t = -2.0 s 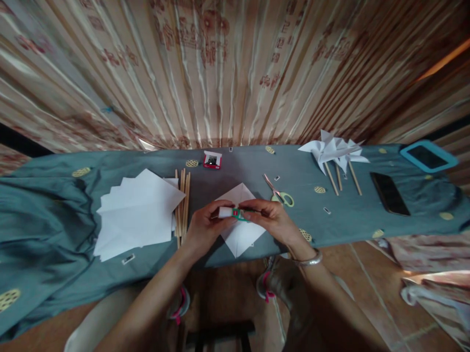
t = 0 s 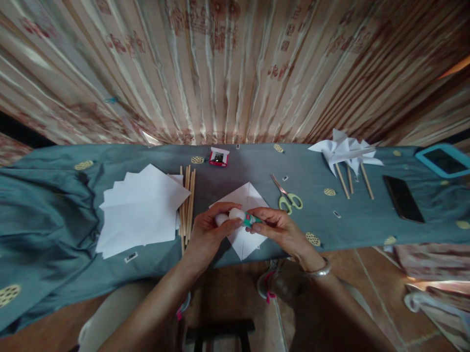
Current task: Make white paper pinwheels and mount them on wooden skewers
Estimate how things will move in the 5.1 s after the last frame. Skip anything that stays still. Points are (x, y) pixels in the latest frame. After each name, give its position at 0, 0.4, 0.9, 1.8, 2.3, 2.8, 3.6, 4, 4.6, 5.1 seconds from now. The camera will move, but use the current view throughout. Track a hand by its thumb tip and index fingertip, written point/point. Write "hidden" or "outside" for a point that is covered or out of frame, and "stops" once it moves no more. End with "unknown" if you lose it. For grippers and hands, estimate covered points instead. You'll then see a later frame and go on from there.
green and white glue stick: (247, 219) (245, 221) (244, 220) (247, 231) (238, 220) (237, 215) (241, 222) (242, 224) (250, 220) (249, 220)
white glue stick cap: (221, 219) (221, 219) (219, 219) (220, 224) (212, 214) (210, 212) (212, 220) (212, 221) (227, 213) (225, 213)
left hand: (242, 220)/(240, 210) (242, 219)/(240, 212) (242, 218)/(239, 210) (244, 224)/(246, 215) (233, 207)/(236, 204) (233, 207)/(232, 197) (238, 222)/(237, 207) (240, 223)/(238, 207) (259, 217)/(251, 207) (257, 215)/(248, 207)
right hand: (251, 229)/(244, 217) (248, 232)/(240, 221) (247, 232)/(240, 219) (255, 230)/(241, 241) (254, 235)/(236, 234) (247, 229)/(242, 238) (249, 231)/(240, 229) (248, 234)/(240, 225) (257, 236)/(249, 226) (258, 228)/(248, 227)

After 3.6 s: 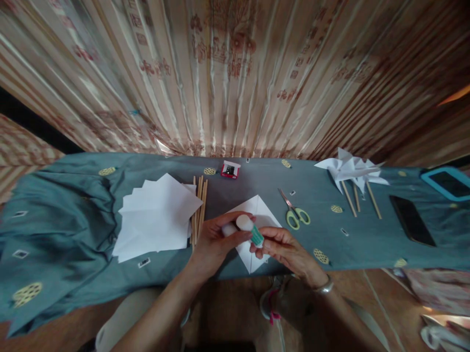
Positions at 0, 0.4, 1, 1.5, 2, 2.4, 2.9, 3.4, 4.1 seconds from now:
green and white glue stick: (254, 234) (255, 235) (263, 232) (262, 232) (260, 229) (257, 229) (257, 229) (261, 230) (257, 227)
white glue stick cap: (228, 230) (229, 231) (242, 224) (240, 224) (237, 221) (235, 219) (235, 219) (238, 221) (235, 218)
left hand: (254, 234)/(252, 219) (256, 235)/(253, 219) (273, 230)/(265, 220) (272, 228)/(263, 219) (269, 225)/(258, 216) (268, 225)/(253, 216) (268, 225)/(255, 215) (269, 228)/(261, 217) (265, 223)/(253, 216)
right hand: (262, 244)/(251, 241) (261, 246)/(252, 236) (270, 249)/(261, 238) (271, 241)/(260, 239) (268, 241)/(261, 233) (262, 245)/(257, 238) (267, 240)/(258, 236) stops

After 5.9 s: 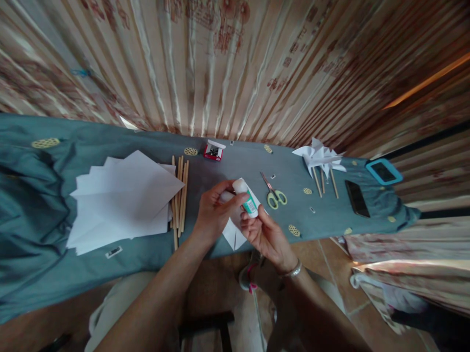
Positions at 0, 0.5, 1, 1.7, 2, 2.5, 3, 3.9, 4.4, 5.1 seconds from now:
green and white glue stick: (248, 200) (259, 199) (255, 201) (258, 205) (252, 206) (251, 207) (247, 208) (244, 206) stops
white glue stick cap: (225, 196) (235, 202) (232, 202) hidden hidden hidden hidden hidden hidden hidden
left hand: (251, 196)/(243, 189) (262, 205)/(254, 192) (260, 203)/(253, 190) (230, 229)/(240, 223) (232, 231)/(240, 225) stops
right hand: (255, 202)/(245, 209) (271, 197)/(263, 207) (267, 201)/(259, 209) (266, 209)/(264, 198) (259, 209)/(255, 197) (258, 211)/(252, 197) (256, 212)/(247, 200) (250, 206)/(247, 194) (249, 204)/(248, 192) (257, 212)/(237, 204)

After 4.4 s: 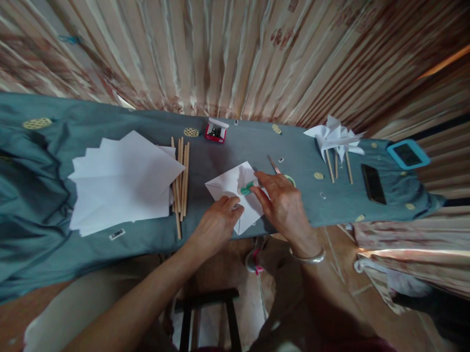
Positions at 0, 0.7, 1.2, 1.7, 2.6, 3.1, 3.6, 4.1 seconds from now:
green and white glue stick: (248, 189) (246, 192) (249, 189) (263, 184) (265, 190) (266, 189) (262, 192) (261, 194)
white glue stick cap: hidden hidden hidden hidden (226, 188) (232, 190) (238, 192) (240, 193)
left hand: (236, 215)/(242, 213) (237, 216)/(242, 214) (235, 216)/(241, 214) (234, 216)/(242, 213) (232, 193)/(231, 182) (238, 197)/(236, 183) (245, 200)/(239, 186) (244, 201)/(240, 188)
right hand: (253, 188)/(253, 175) (262, 196)/(241, 188) (253, 191)/(249, 186) (275, 176)/(273, 190) (276, 192)/(273, 187) (278, 191)/(275, 186) (273, 193)/(270, 187) (272, 197)/(270, 189)

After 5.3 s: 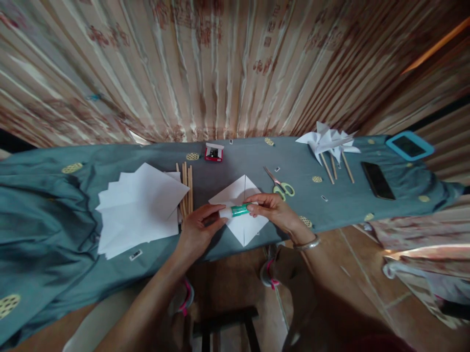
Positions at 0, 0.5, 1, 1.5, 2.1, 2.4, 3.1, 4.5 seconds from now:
green and white glue stick: (239, 210) (215, 190) (209, 187) (213, 189) stops
white glue stick cap: (225, 212) (199, 196) (199, 197) (206, 202) stops
left hand: (230, 218)/(227, 208) (205, 201)/(201, 192) (201, 200)/(199, 190) (230, 220)/(232, 208) (248, 230)/(250, 222) (246, 226)/(247, 218) (244, 226)/(252, 217) (242, 231)/(256, 205)
right hand: (248, 209)/(244, 205) (250, 192)/(246, 188) (252, 240)/(245, 211) (255, 240)/(250, 222) (256, 234)/(250, 227) (257, 222)/(251, 222) (254, 215)/(255, 217) (254, 213)/(253, 216)

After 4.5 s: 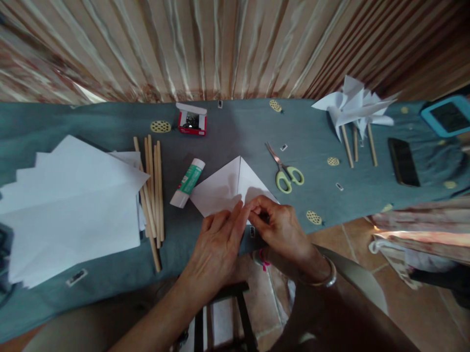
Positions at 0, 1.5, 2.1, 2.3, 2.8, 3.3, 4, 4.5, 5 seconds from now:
white paper square with diagonal cuts: (237, 197) (236, 192) (246, 208) (249, 216) stops
left hand: (232, 236)/(251, 204) (226, 221)/(239, 193) (220, 215)/(232, 191) (234, 216)/(238, 194) (248, 232)/(246, 196) (248, 235)/(246, 197) (250, 235)/(248, 201) (250, 234)/(248, 202) (257, 237)/(258, 226)
right hand: (248, 212)/(246, 215) (263, 193)/(257, 176) (284, 221)/(268, 212) (284, 245)/(269, 231) (283, 250)/(271, 234) (277, 238)/(265, 233) (269, 229)/(264, 215) stops

